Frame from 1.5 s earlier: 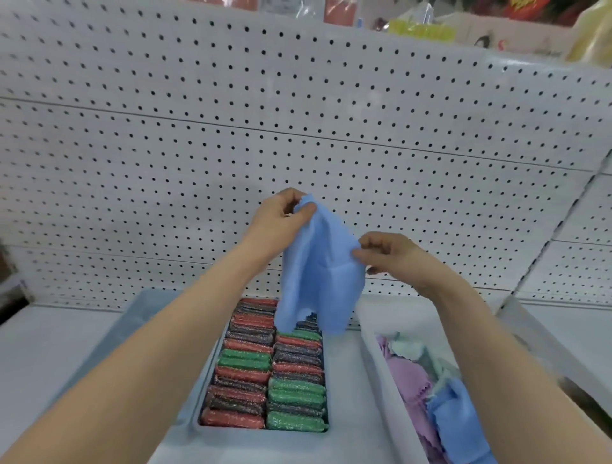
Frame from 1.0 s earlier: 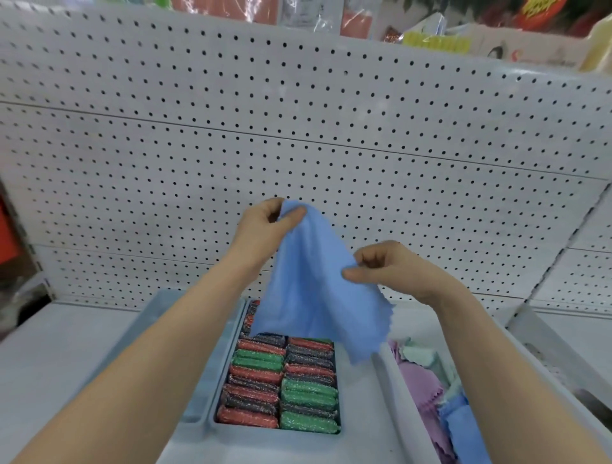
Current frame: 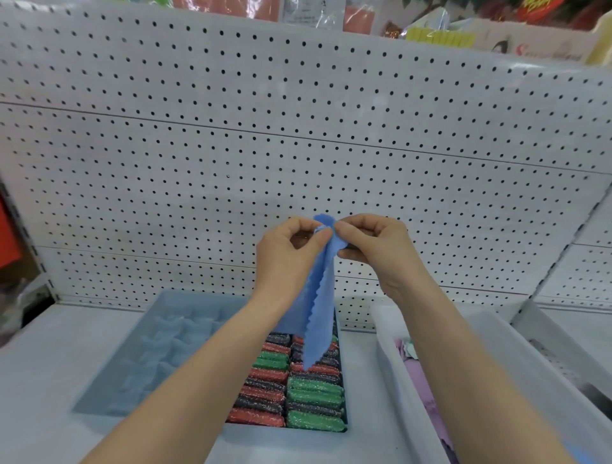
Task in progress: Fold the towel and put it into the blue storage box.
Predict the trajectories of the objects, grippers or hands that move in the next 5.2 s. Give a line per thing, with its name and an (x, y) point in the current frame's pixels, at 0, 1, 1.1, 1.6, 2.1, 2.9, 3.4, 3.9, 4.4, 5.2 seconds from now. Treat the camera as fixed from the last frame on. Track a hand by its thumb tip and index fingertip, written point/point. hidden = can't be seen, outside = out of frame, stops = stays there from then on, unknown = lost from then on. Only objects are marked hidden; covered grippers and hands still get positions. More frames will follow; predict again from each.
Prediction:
blue towel: (318, 292) (330, 293) (310, 295) (317, 302) (313, 292) (324, 304) (310, 331) (303, 302) (308, 299) (313, 288)
left hand: (326, 230)/(324, 232) (313, 244)/(309, 233) (313, 240)/(311, 236) (303, 239)/(298, 244) (328, 240)/(326, 227) (323, 318)/(324, 306) (292, 296)/(302, 305) (292, 272)/(296, 275) (283, 258)/(294, 256) (309, 298)/(316, 300)
right hand: (337, 227)/(335, 229) (356, 233)/(348, 222) (349, 249)/(346, 237) (342, 244)/(344, 248) (327, 216)/(326, 229) (336, 241)/(331, 235) (313, 314)/(321, 305) (339, 285)/(331, 270) (326, 263)/(317, 258) (338, 260)/(316, 256)

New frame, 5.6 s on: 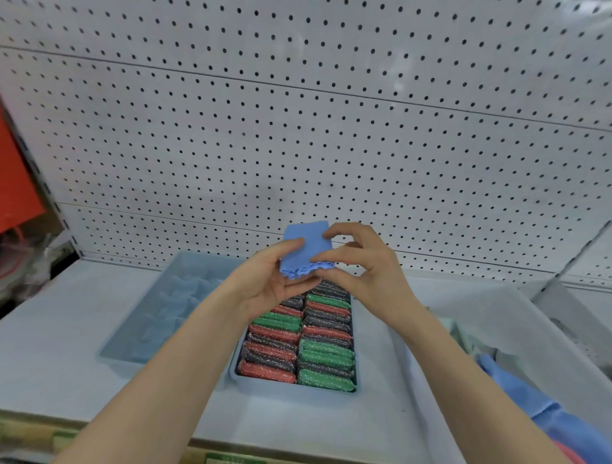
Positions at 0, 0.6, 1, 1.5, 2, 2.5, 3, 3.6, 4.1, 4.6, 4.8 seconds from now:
blue towel: (306, 249) (309, 252) (285, 280) (221, 278) (209, 261) (217, 279) stops
pale green towel: (459, 337) (459, 337) (459, 337) (459, 337) (459, 337) (459, 337) (459, 337) (459, 337) (459, 337) (426, 318) (444, 318)
left hand: (306, 244)/(316, 248) (315, 259)/(312, 242) (265, 279)/(273, 274) (204, 274)/(208, 264) (159, 287)/(171, 273) (188, 287)/(199, 278) (194, 285)/(204, 277) (219, 283)/(222, 262) (354, 339)/(357, 321) (354, 337)/(359, 319) (354, 332)/(361, 314)
right hand: (319, 267)/(315, 255) (319, 262)/(330, 249) (298, 279)/(293, 273) (223, 276)/(224, 272) (212, 269)/(212, 261) (225, 280)/(221, 276) (235, 281)/(234, 282) (304, 274)/(306, 262) (394, 316)/(403, 327) (432, 326)/(431, 313) (438, 301)/(457, 304)

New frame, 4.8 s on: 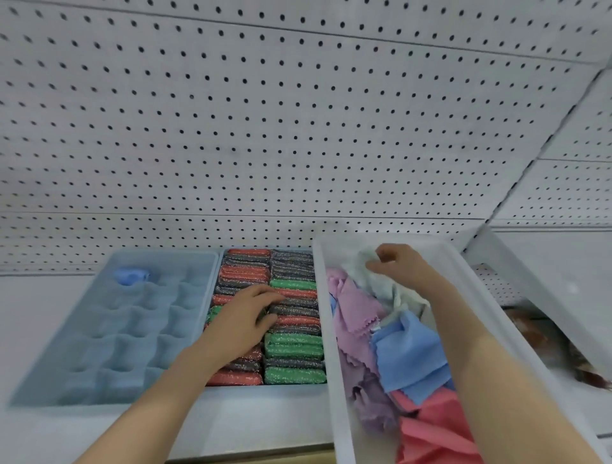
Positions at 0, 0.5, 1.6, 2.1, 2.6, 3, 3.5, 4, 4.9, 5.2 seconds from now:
pale green towel: (378, 282) (314, 224) (166, 243) (173, 247) (176, 240) (181, 280) (194, 255) (205, 244) (168, 215) (168, 223)
left hand: (279, 314)/(288, 293) (324, 185)/(322, 180) (192, 147)/(197, 145) (199, 169)/(203, 156) (187, 208)/(187, 180) (181, 228)/(191, 216) (168, 218)/(163, 215) (185, 223)/(200, 212) (175, 247)/(181, 205) (166, 228)/(188, 221)
right hand: (369, 266)/(387, 268) (372, 144)/(345, 159) (210, 137)/(209, 150) (205, 135)/(190, 156) (196, 160)/(208, 154) (196, 233)/(203, 243) (229, 213)/(194, 219) (245, 196)/(207, 202) (196, 223)/(214, 218) (198, 225)/(210, 212)

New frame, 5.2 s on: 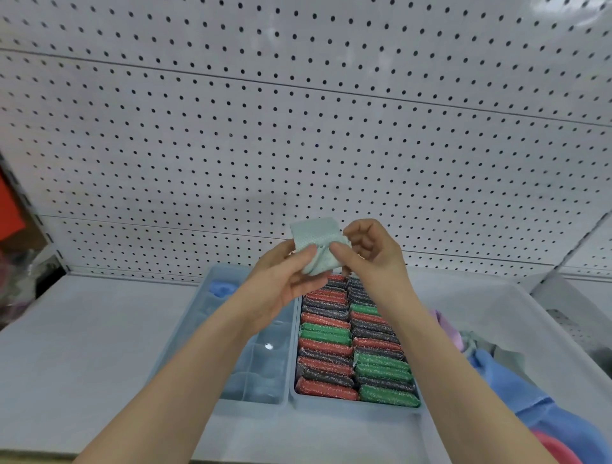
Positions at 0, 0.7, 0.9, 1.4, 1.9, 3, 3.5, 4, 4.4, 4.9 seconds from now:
pale green towel: (318, 244) (312, 254) (312, 253) (308, 257) (312, 269) (252, 284) (250, 292) stops
pale green towel: (481, 346) (481, 346) (481, 346) (481, 346) (481, 346) (481, 346) (481, 346) (481, 346) (481, 342) (480, 324)
crumpled blue towel: (507, 385) (507, 385) (507, 385) (507, 385) (507, 385) (507, 385) (507, 385) (507, 385) (507, 385) (518, 362)
left hand: (319, 248)/(321, 244) (326, 272)/(304, 254) (305, 264)/(302, 251) (303, 260)/(303, 248) (297, 272)/(304, 251) (208, 301)/(211, 274) (200, 301)/(212, 277) (281, 307)/(289, 288) (406, 341)/(423, 331) (436, 322)/(439, 297)
right hand: (334, 248)/(345, 238) (329, 263)/(334, 253) (330, 265)/(343, 243) (327, 265)/(326, 274) (319, 279)/(314, 259) (263, 287)/(258, 278) (255, 288)/(262, 286) (348, 282)/(344, 277) (460, 363)/(452, 356) (497, 286)/(502, 285)

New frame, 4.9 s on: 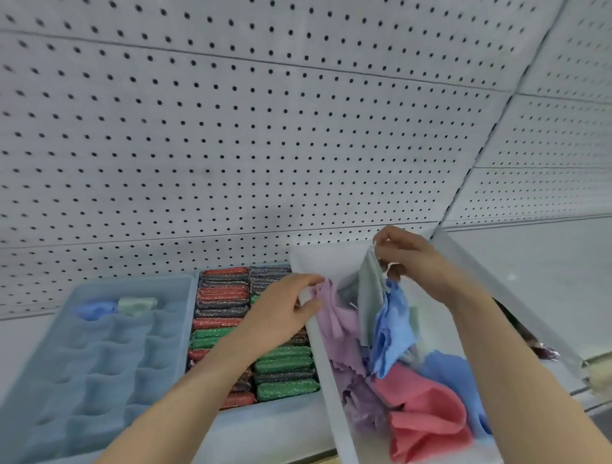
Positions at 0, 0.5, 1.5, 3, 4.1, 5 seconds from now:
pale green towel: (370, 292) (327, 257) (285, 258) (215, 249) (193, 264) (209, 269)
crumpled blue towel: (392, 328) (354, 356) stops
left hand: (323, 302)/(327, 275) (350, 196)/(339, 200) (205, 203)/(207, 204) (109, 137)/(167, 148) (156, 197)/(155, 193) (165, 196)/(159, 194)
right hand: (376, 254)/(379, 253) (366, 164)/(366, 179) (290, 176)/(283, 180) (218, 177)/(238, 190) (203, 195)/(205, 201) (224, 198)/(236, 203)

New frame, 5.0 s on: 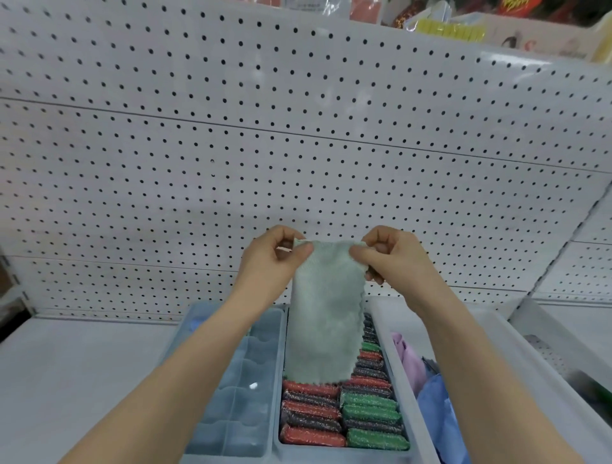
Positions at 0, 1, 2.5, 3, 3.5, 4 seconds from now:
pale green towel: (326, 308) (323, 301) (328, 302) (331, 292) (303, 270) (312, 268)
left hand: (309, 245)/(306, 243) (331, 247)/(334, 235) (315, 288)/(316, 270) (305, 252)/(316, 244) (302, 267)/(309, 264) (315, 294)/(317, 266)
right hand: (353, 251)/(363, 256) (343, 255)/(344, 236) (336, 286)/(327, 270) (352, 265)/(339, 274) (326, 292)/(314, 267) (319, 276)/(327, 279)

